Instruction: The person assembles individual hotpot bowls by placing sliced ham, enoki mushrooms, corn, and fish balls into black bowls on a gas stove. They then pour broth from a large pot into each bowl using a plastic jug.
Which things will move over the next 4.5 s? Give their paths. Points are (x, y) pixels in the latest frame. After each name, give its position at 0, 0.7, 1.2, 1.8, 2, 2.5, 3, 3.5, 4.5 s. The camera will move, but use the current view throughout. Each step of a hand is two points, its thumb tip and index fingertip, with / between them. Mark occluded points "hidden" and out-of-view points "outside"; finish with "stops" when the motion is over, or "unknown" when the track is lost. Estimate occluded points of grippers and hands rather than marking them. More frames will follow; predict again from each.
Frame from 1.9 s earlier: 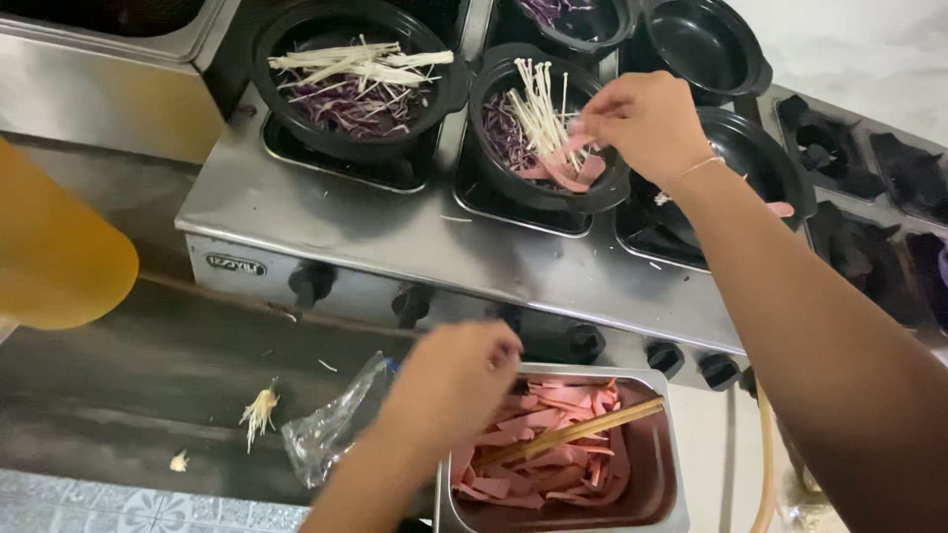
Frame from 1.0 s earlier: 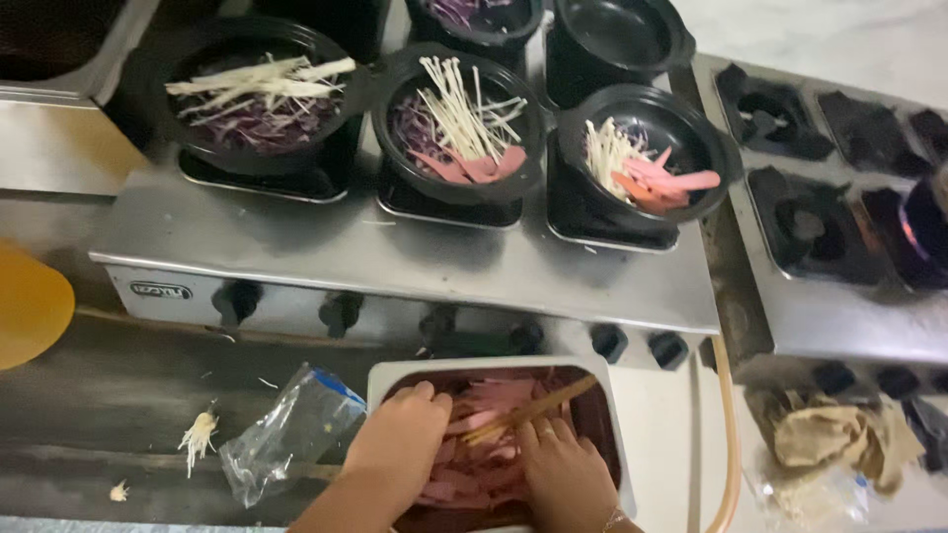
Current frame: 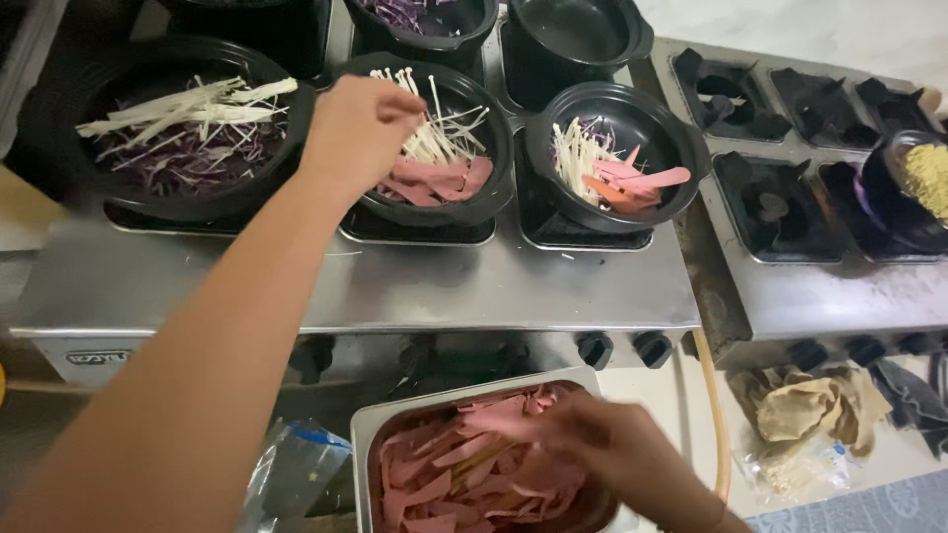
few pink ham strips: (507, 420) (486, 71) (553, 81) (508, 52) (401, 43) (175, 63) (176, 171) stops
left hand: (418, 120)/(418, 109) (420, 91)/(430, 124) (435, 138)/(436, 129) (441, 98)/(462, 114) (309, 132)/(324, 124) outside/(16, 117) (471, 449)/(467, 412) (441, 471)/(445, 445) (114, 49)/(133, 82)
right hand: (553, 442)/(546, 435) (497, 76)/(487, 75) (563, 86)/(558, 89) (520, 60)/(518, 67) (425, 56)/(414, 52) (194, 65)/(209, 69) (472, 325)/(468, 334) (523, 501)/(518, 436) (357, 189)/(368, 187)

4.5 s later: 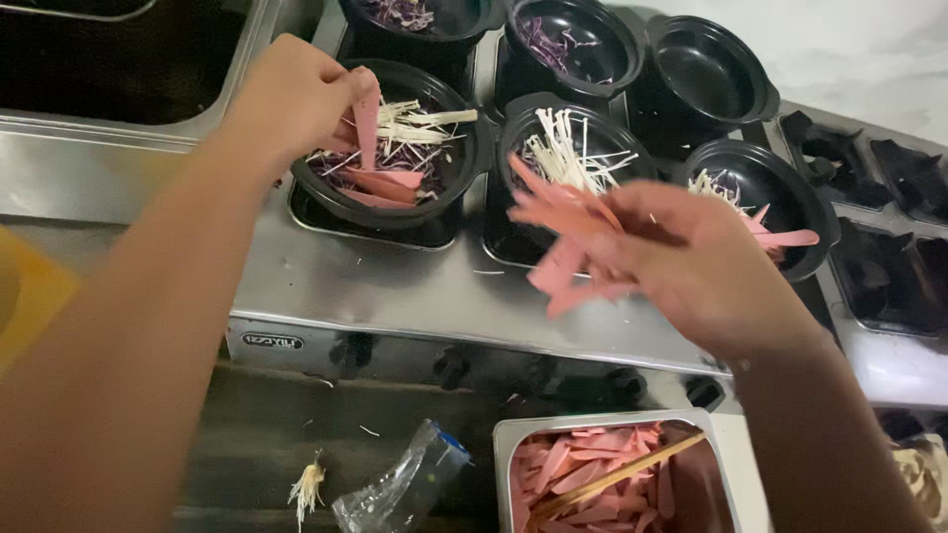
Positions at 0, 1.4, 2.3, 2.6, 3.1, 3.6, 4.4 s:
steel tray of sliced ham: (615, 486) (615, 486) (615, 486) (615, 486) (601, 516) outside outside
handful of pink ham slices: (570, 237) (430, 90) (447, 78) (482, 109) (375, 173) hidden hidden
left hand: (367, 83)/(368, 111) (293, 74)/(307, 60) (418, 77)/(418, 90) (410, 95)/(392, 72) (505, 526)/(466, 501) (498, 530)/(474, 509) outside
right hand: (595, 242)/(585, 236) (410, 85)/(412, 107) (444, 70)/(430, 91) (468, 92)/(449, 95) outside/(634, 511) outside outside

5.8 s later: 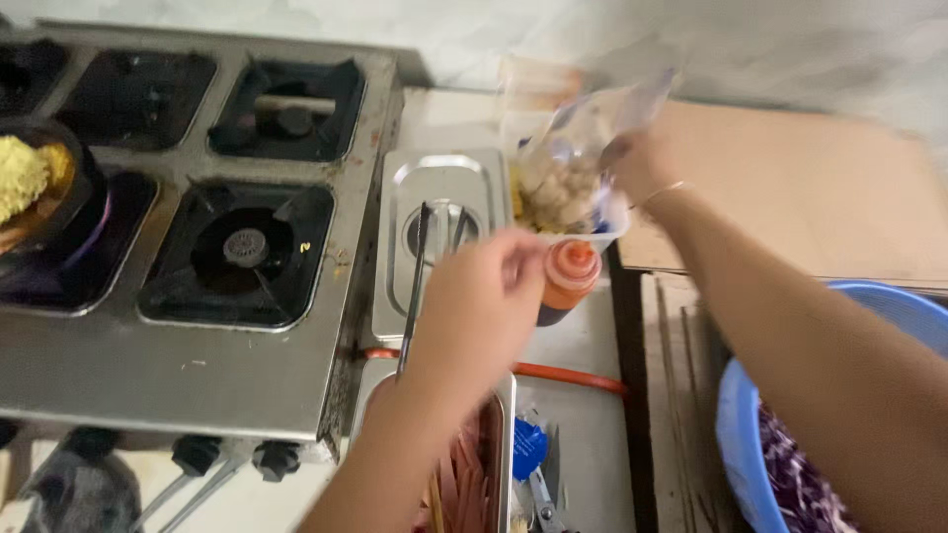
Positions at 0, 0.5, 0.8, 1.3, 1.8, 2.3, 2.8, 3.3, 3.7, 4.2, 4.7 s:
plastic bag of fish balls: (578, 163) (661, 173) (752, 184) (749, 184) (753, 194) (802, 119) outside outside outside outside outside
corn cob slice: hidden hidden hidden hidden hidden (598, 112) outside hidden hidden hidden outside
corn cob slice: hidden hidden hidden hidden hidden (525, 174) outside hidden outside outside outside
corn cob slice: hidden hidden hidden hidden hidden (474, 234) outside outside outside outside outside
left hand: (534, 260)/(537, 249) (526, 221)/(537, 193) (549, 221)/(534, 197) (523, 209)/(528, 190) (528, 208)/(531, 188) (491, 118)/(510, 135) outside outside outside outside outside

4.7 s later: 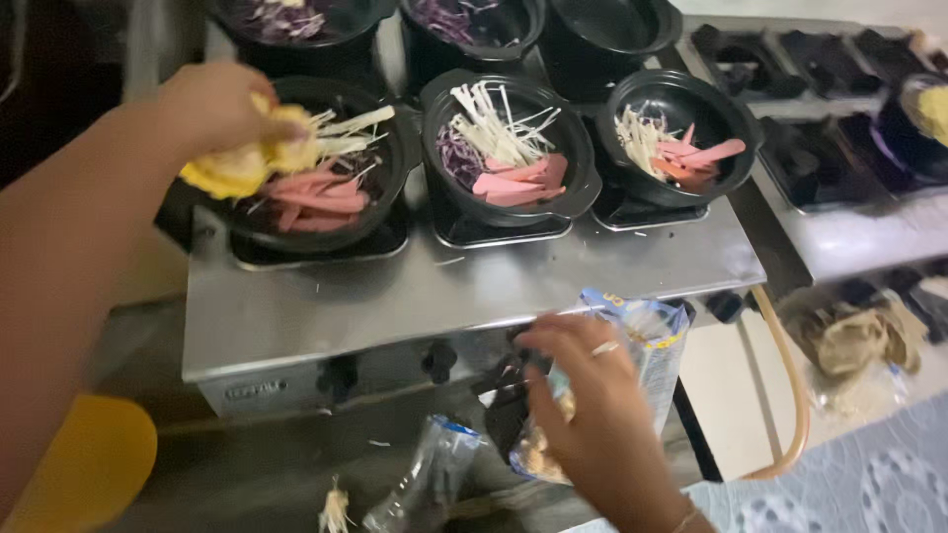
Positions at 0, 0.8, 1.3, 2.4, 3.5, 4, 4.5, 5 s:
plastic bag of fish balls: (600, 385) (655, 384) (673, 369) (602, 404) (629, 412) (609, 393) (590, 402) (595, 407)
corn cob slice: (495, 265) (484, 123) stops
corn cob slice: (225, 167) (497, 97) (704, 122) stops
left hand: (301, 135)/(262, 108) (562, 45)/(533, 41) (673, 92)/(643, 100) (609, 398)/(590, 393) (605, 389)/(584, 392) (607, 365)/(588, 376) (595, 366)/(576, 380) (578, 352)/(557, 369)
right hand: (535, 377)/(530, 344) (636, 410)/(627, 378) (654, 429)/(633, 386) (616, 442)/(599, 431) (538, 401)/(527, 376) (528, 399)/(519, 382) (518, 409)/(510, 400) (534, 401)/(526, 407)

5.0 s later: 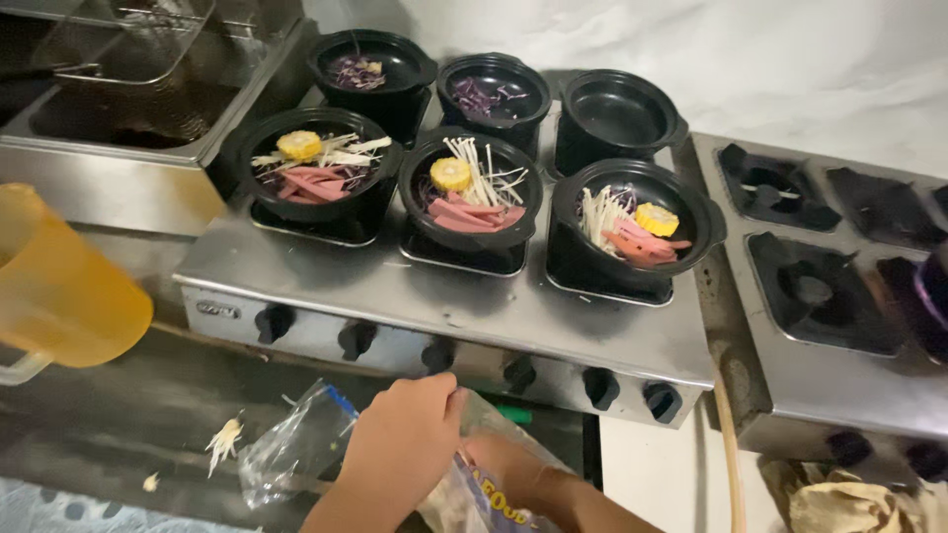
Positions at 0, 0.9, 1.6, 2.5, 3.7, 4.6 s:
plastic bag of fish balls: (489, 474) (494, 435) (494, 435) (494, 435) (494, 435) (481, 478)
handful of fish balls: hidden (547, 326) hidden (539, 171) (498, 195) (498, 195)
left hand: (461, 393)/(444, 405) (478, 326)/(470, 337) (499, 108)/(560, 123) (453, 205)/(505, 197) (455, 204)/(504, 199) (494, 412)/(470, 421)
right hand: (462, 462)/(454, 467) (553, 312)/(540, 313) (534, 187)/(538, 192) (542, 155)/(540, 155) (559, 121)/(555, 122) (518, 435)/(514, 437)

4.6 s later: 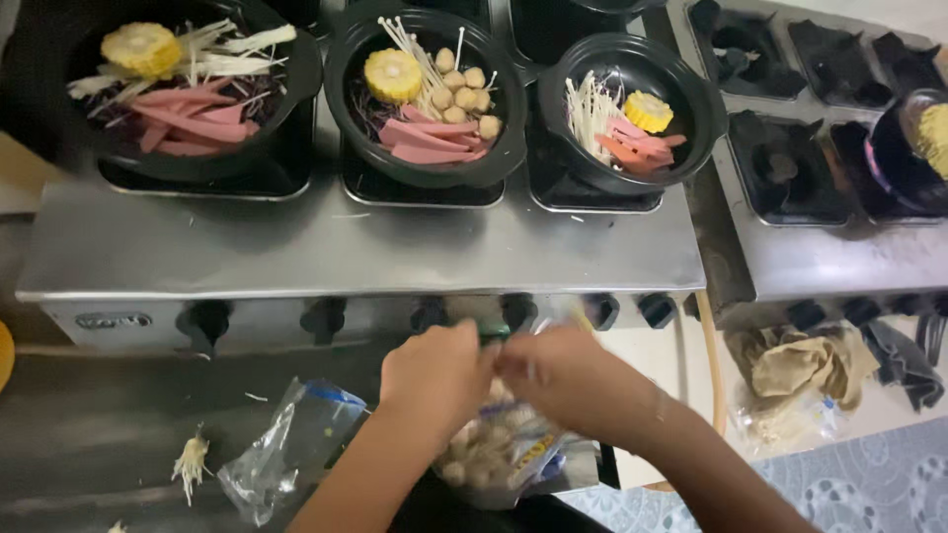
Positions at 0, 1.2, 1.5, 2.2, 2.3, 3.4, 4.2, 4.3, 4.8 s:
plastic bag of fish balls: (507, 429) (512, 426) (538, 434) (528, 449) (529, 448) (527, 381) stops
handful of fish balls: hidden hidden hidden hidden hidden (663, 82) (663, 100) (664, 103) (682, 87)
left hand: (493, 347)/(465, 358) (479, 352)/(461, 351) (504, 375)/(486, 377) (502, 380)/(488, 383) (505, 373)/(490, 377) (557, 246)/(548, 255) (592, 259)/(584, 265) (588, 259)/(579, 266) (576, 253)/(566, 262)
right hand: (527, 370)/(521, 371) (475, 412)/(456, 379) (478, 440)/(464, 411) (490, 430)/(482, 426) (494, 422)/(484, 422) (653, 56)/(639, 47) (680, 34)/(643, 93) (679, 33)/(641, 91) (675, 49)/(660, 56)

